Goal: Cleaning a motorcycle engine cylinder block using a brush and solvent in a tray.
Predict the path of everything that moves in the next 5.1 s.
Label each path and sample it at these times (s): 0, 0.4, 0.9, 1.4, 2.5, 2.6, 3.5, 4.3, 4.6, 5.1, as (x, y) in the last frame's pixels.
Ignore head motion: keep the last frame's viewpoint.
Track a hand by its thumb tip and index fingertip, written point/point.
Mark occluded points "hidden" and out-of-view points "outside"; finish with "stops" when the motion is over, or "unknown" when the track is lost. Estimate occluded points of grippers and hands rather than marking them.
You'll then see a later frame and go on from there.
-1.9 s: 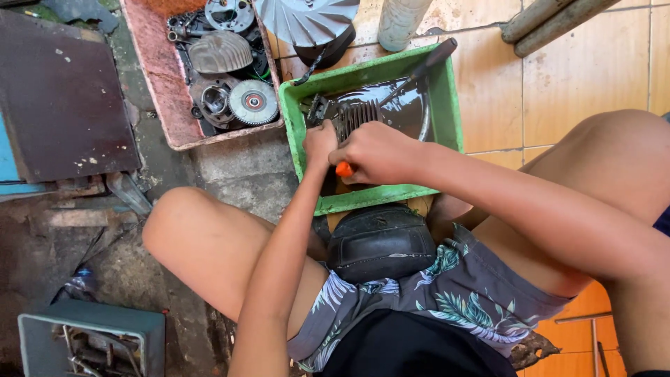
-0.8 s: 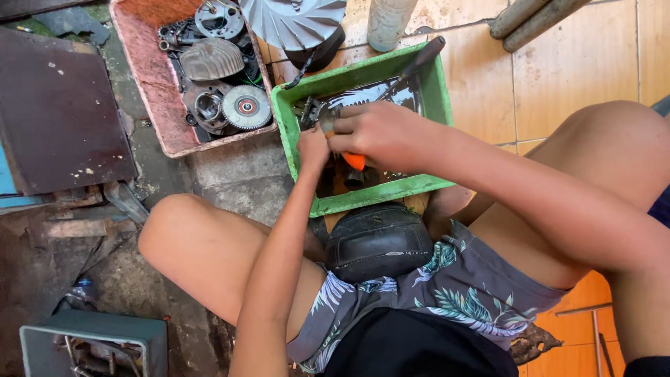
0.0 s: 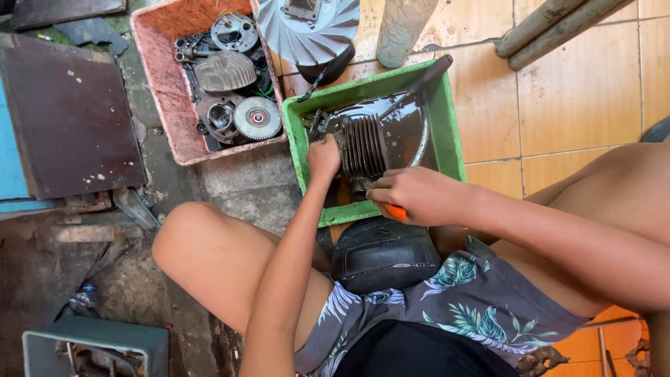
paintbrush with orange-tipped handle: (379, 199) (393, 183) (406, 195) (405, 193) (404, 202) (405, 196) (403, 200) (402, 187) (402, 192) (407, 164)
right hand: (386, 202)/(383, 204) (384, 186)/(376, 174) (395, 196)/(388, 193) (398, 197)/(394, 193) (395, 207)/(395, 201) (399, 196)/(394, 193) (405, 206)/(397, 204) (417, 212)/(410, 193) (417, 208)/(412, 200) (431, 175)/(425, 176)

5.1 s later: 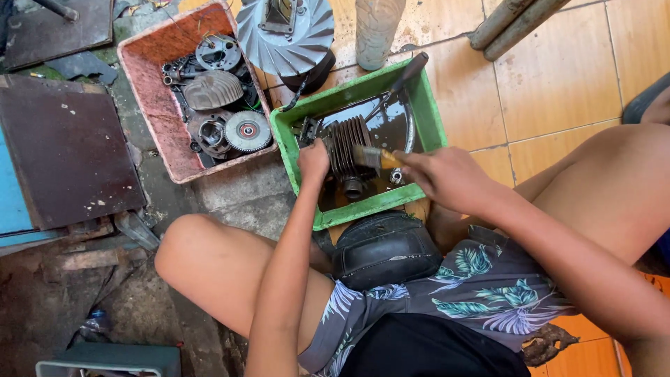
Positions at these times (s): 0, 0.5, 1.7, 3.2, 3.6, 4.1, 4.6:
paintbrush with orange-tipped handle: (388, 160) (389, 174) (392, 179) (372, 124) (378, 127) (373, 126) (372, 115)
left hand: (319, 143)/(327, 150) (317, 142)/(324, 149) (316, 142)/(323, 149) (321, 145)/(328, 155) (321, 144)/(325, 153) (314, 139)/(316, 152) (305, 126)/(314, 137)
right hand: (411, 169)/(407, 170) (406, 179)/(400, 179) (413, 184)/(404, 182) (364, 139)/(381, 158) (366, 135)/(387, 159) (363, 141)/(384, 160) (360, 136)/(381, 150)

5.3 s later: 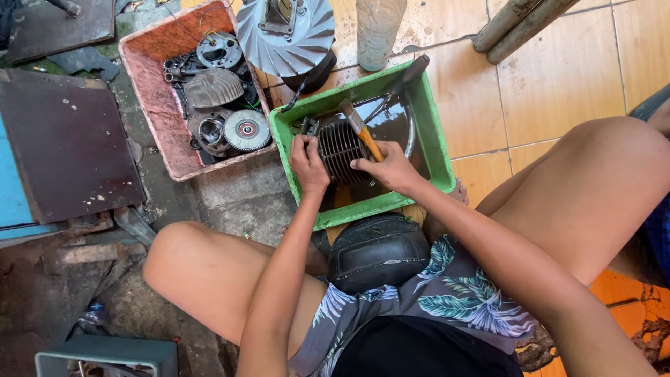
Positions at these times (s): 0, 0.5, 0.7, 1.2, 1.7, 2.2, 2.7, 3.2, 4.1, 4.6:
paintbrush with orange-tipped handle: (364, 134) (373, 178) (391, 204) (390, 196) (372, 185) (347, 145) (341, 147) (331, 139) (327, 154) (335, 168)
right hand: (356, 166)/(370, 167) (376, 196)/(384, 206) (398, 211)/(408, 220) (400, 201)/(407, 204) (381, 192)/(377, 192) (371, 150)/(366, 139) (358, 150)/(356, 140) (327, 147)/(336, 141) (333, 162)/(329, 157) (344, 165)/(332, 170)

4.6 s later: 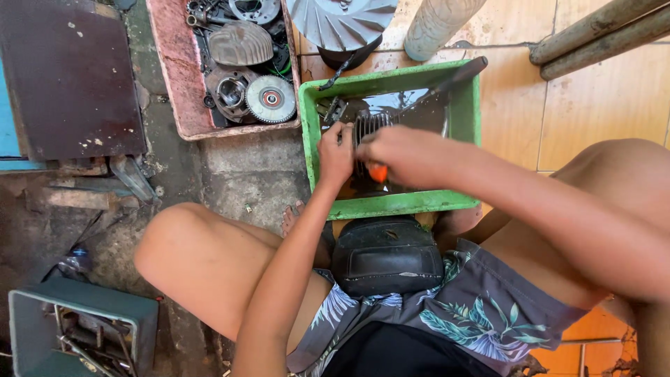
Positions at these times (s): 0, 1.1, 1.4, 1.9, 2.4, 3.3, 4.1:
paintbrush with orange-tipped handle: (374, 165) (353, 190) (361, 170) (362, 185) (367, 182) (381, 200) (386, 226)
right hand: (386, 165)/(370, 167) (374, 184)/(359, 185) (380, 162)/(362, 161) (376, 173)/(359, 175) (383, 171)/(370, 169) (394, 185)/(377, 184) (392, 223)/(385, 225)

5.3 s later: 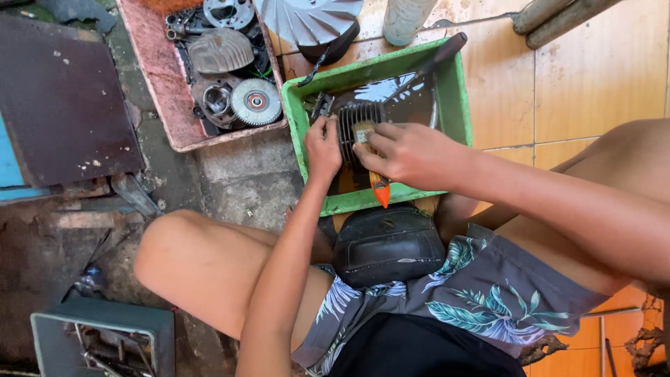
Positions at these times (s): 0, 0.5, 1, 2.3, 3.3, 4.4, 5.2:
paintbrush with orange-tipped handle: (373, 164) (373, 186) (372, 200) (352, 100) (346, 83) (351, 71) (361, 58)
right hand: (376, 158)/(370, 153) (389, 181)/(369, 182) (385, 197)/(369, 199) (347, 126)/(352, 122) (341, 92)/(339, 83) (338, 90)/(351, 92) (350, 71)/(366, 77)

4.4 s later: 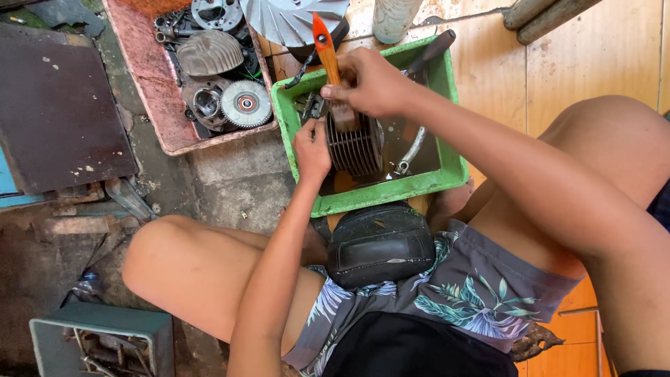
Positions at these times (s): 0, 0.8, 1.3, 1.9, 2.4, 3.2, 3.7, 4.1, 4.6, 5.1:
paintbrush with orange-tipped handle: (334, 75) (343, 62) (344, 72) (351, 80) (349, 99) (331, 116) (332, 134) (326, 132) (319, 149) (325, 108)
right hand: (322, 95)/(334, 96) (333, 75)/(349, 81) (331, 84)/(349, 94) (336, 103)/(344, 102) (342, 107)/(356, 109) (327, 135)/(353, 127) (336, 145)/(338, 148) (325, 139)/(325, 134) (329, 164)/(323, 157) (329, 118)/(335, 113)

